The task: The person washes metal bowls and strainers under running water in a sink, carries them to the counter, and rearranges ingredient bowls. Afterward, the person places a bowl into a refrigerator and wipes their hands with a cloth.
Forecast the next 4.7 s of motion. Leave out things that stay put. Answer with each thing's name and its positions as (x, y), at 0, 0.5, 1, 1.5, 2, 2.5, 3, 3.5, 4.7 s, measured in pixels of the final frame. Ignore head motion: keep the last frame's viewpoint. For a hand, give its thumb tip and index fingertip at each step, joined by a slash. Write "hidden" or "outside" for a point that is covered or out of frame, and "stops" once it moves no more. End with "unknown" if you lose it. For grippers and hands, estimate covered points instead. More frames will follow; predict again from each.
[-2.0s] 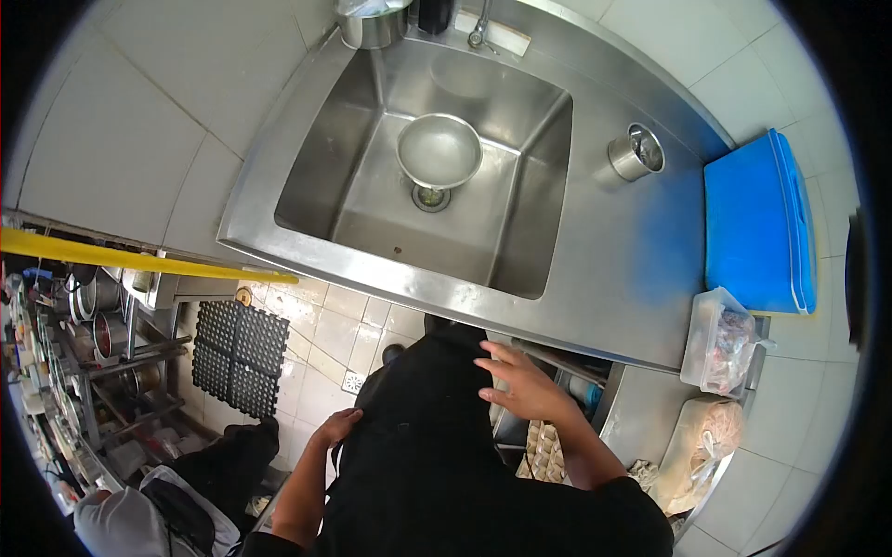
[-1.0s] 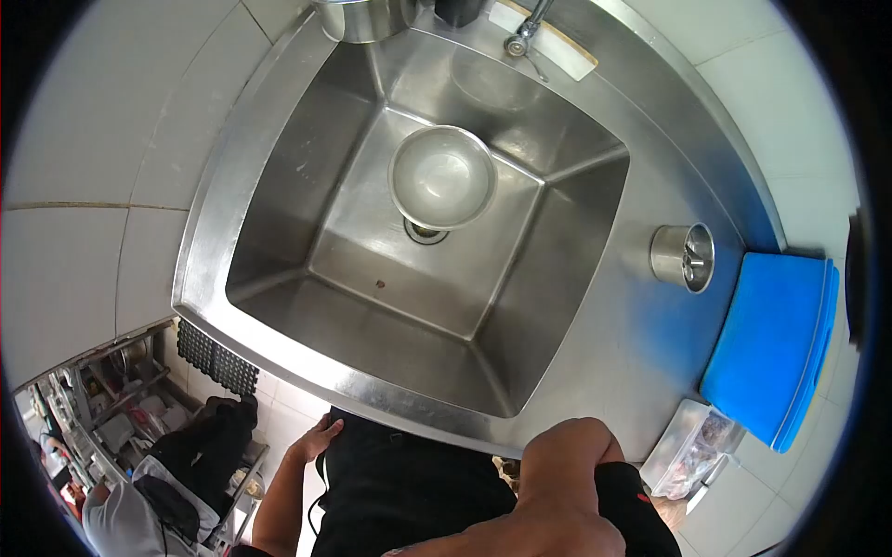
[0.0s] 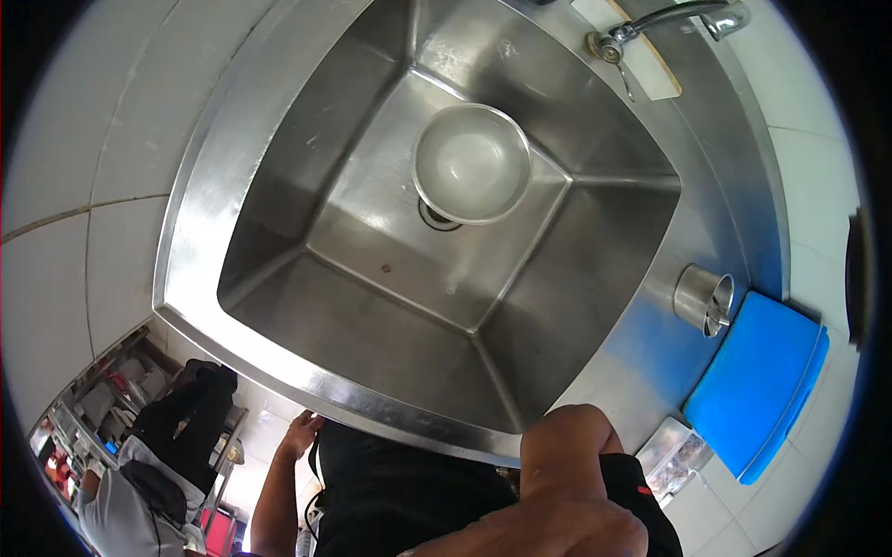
steel mixing bowl: (471, 163) (471, 163) (471, 163) (471, 163) (471, 163) (471, 163) (471, 163) (471, 163) (485, 129)
left hand: (323, 419)/(323, 413) (300, 407)/(306, 412) (293, 438)/(289, 431) unknown

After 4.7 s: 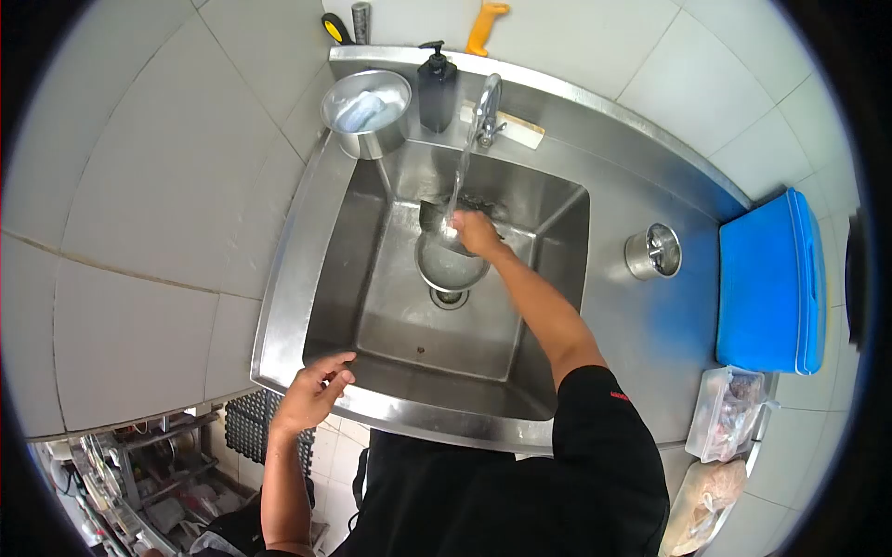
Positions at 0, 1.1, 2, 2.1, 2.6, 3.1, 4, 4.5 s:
steel mixing bowl: (443, 223) (451, 224) (487, 232) (483, 223) (491, 224) (447, 255) (426, 170) (433, 181)
perforated steel strainer bowl: hidden hidden hidden hidden hidden (448, 261) (397, 273) (389, 294)
left hand: (350, 376)/(352, 359) (430, 174)/(449, 182) (462, 197)/(458, 198) (464, 182)/(457, 181) (456, 209)/(458, 183) (405, 279)/(403, 258) (358, 294)/(360, 291) (348, 309)/(346, 303)
right hand: (451, 224)/(459, 225) (493, 198)/(494, 220) (448, 208)/(461, 195) (449, 218)/(439, 214) (467, 207)/(450, 207) (470, 205)/(469, 194) (458, 155)/(456, 154) (469, 159)/(462, 151)

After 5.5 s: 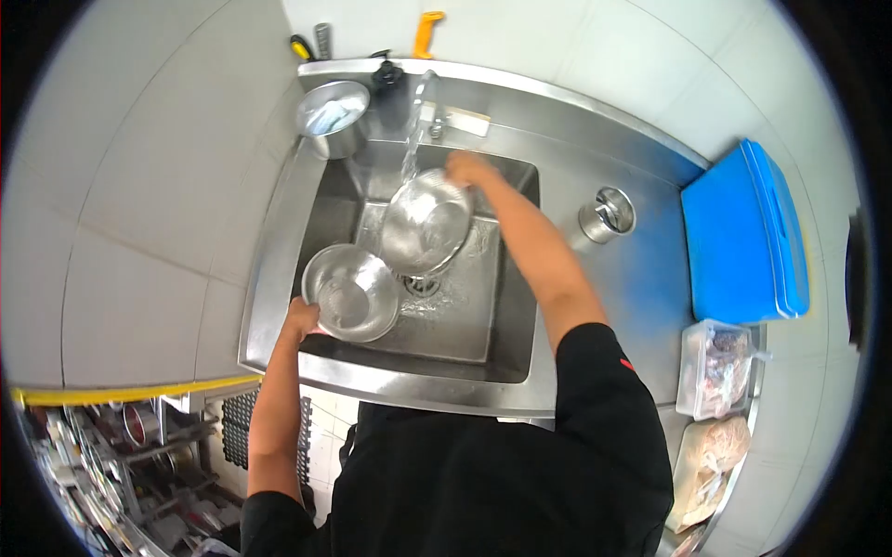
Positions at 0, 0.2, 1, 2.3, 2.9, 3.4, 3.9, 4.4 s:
steel mixing bowl: (425, 223) (400, 222) (522, 202) (409, 185) (438, 193) (455, 207) (448, 212) (414, 210)
perforated steel strainer bowl: (350, 292) (344, 296) (388, 236) (613, 295) stops
left hand: (315, 308)/(319, 304) (312, 310)/(319, 305) (359, 195)/(362, 191) (411, 182)/(413, 169) (406, 195)/(429, 208) (424, 181)/(420, 185) (423, 191)/(421, 189) (376, 211)/(385, 223)
right hand: (448, 174)/(452, 171) (412, 170)/(411, 169) (531, 230)/(533, 225) (427, 149)/(417, 161) (414, 205)/(418, 204) (416, 192)/(427, 176) (448, 176)/(441, 184) (410, 205)/(410, 205)

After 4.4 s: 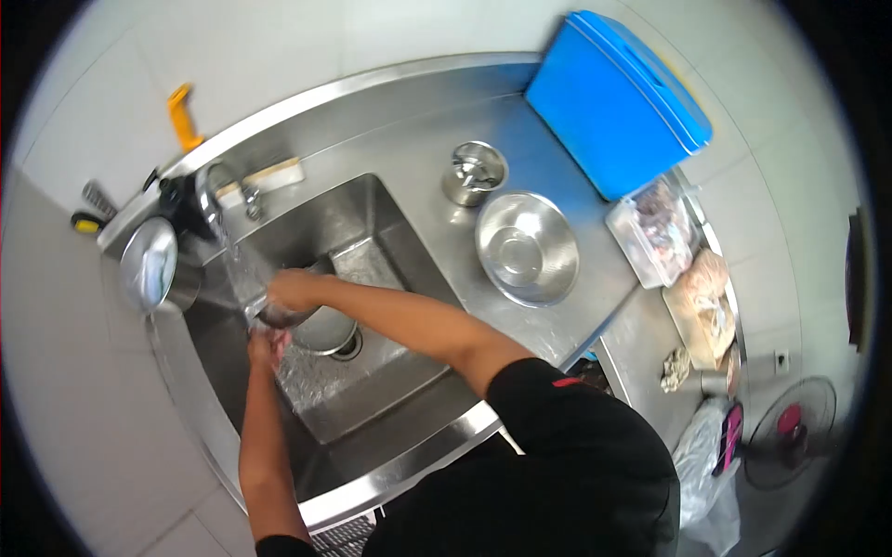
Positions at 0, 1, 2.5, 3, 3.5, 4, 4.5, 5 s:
steel mixing bowl: (288, 299) (441, 359) (265, 299) (290, 286) (295, 291) (306, 277) (297, 327) (265, 331)
steel bowl: (325, 329) hidden hidden hidden hidden hidden (317, 346) (268, 345)
left hand: (257, 323)/(273, 324) (284, 326)/(277, 321) (273, 295)/(271, 288) (254, 292)/(295, 284) (260, 295)/(261, 298) (256, 295)/(251, 288) (299, 377)/(304, 369) (271, 374)/(261, 360)
right hand: (283, 306)/(282, 304) (434, 312)/(436, 311) (263, 266)/(265, 266) (297, 279)/(306, 288) (301, 313)/(296, 285) (364, 271)/(367, 248) (293, 276)/(291, 270) (252, 273)/(253, 268)

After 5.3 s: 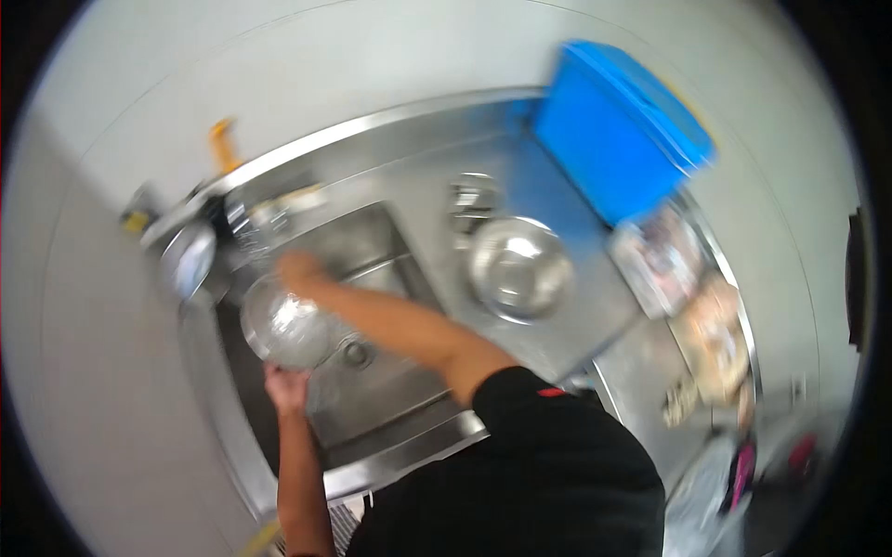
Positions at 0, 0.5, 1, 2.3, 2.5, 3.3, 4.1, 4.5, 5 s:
steel mixing bowl: (288, 322) (270, 330) (236, 292) (318, 299) hidden hidden hidden hidden hidden
steel bowl: (281, 342) (287, 347) (295, 393) (311, 297) (323, 286) (289, 278) (296, 297) (308, 276) (276, 325)
left hand: (270, 359)/(280, 343) (274, 375)/(277, 365) (275, 406)/(270, 398) (271, 291)/(257, 298) (286, 273)/(272, 274) (256, 289)/(254, 291) (265, 287)/(276, 267) (279, 290)/(278, 281) (264, 359)/(257, 352)
right hand: (284, 277)/(287, 277) (277, 290)/(272, 283) (243, 264)/(239, 265) (341, 276)/(343, 278) (359, 274)/(358, 276) (280, 328)/(266, 306) (312, 311)/(305, 301) (328, 251)/(328, 244) (268, 283)/(268, 271)

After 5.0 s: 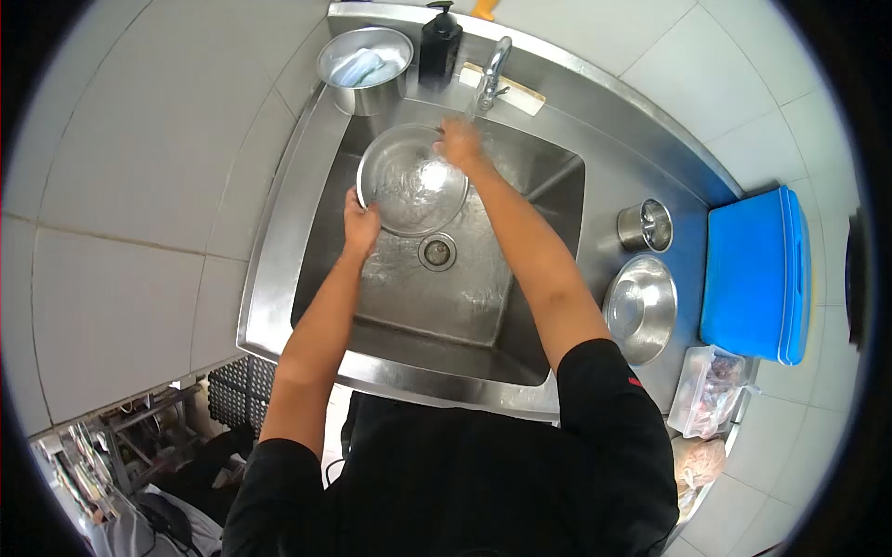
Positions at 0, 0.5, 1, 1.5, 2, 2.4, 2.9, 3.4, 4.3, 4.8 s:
steel mixing bowl: hidden hidden hidden hidden hidden (416, 224) (401, 207) (448, 197) (393, 222) (418, 244)
steel bowl: (413, 180) (452, 192) (451, 181) (446, 193) (436, 203) (440, 168) (451, 200) (450, 203) (392, 227) (421, 251)
left hand: (375, 201)/(371, 189) (414, 210)/(426, 201) (395, 195)/(425, 184) (390, 206)/(417, 195) (367, 215)/(401, 205) (394, 247)/(388, 244) (388, 242)/(378, 244) (406, 202)/(406, 184) (358, 220)/(365, 197) (389, 258)/(395, 255)
right hand: (438, 137)/(444, 127) (478, 150)/(485, 133) (477, 139)/(485, 123) (469, 148)/(477, 133) (459, 162)/(468, 149) (458, 135)/(454, 126) (461, 164)/(462, 161) (518, 177)/(516, 175) (477, 123)/(496, 113) (672, 348)/(675, 361)

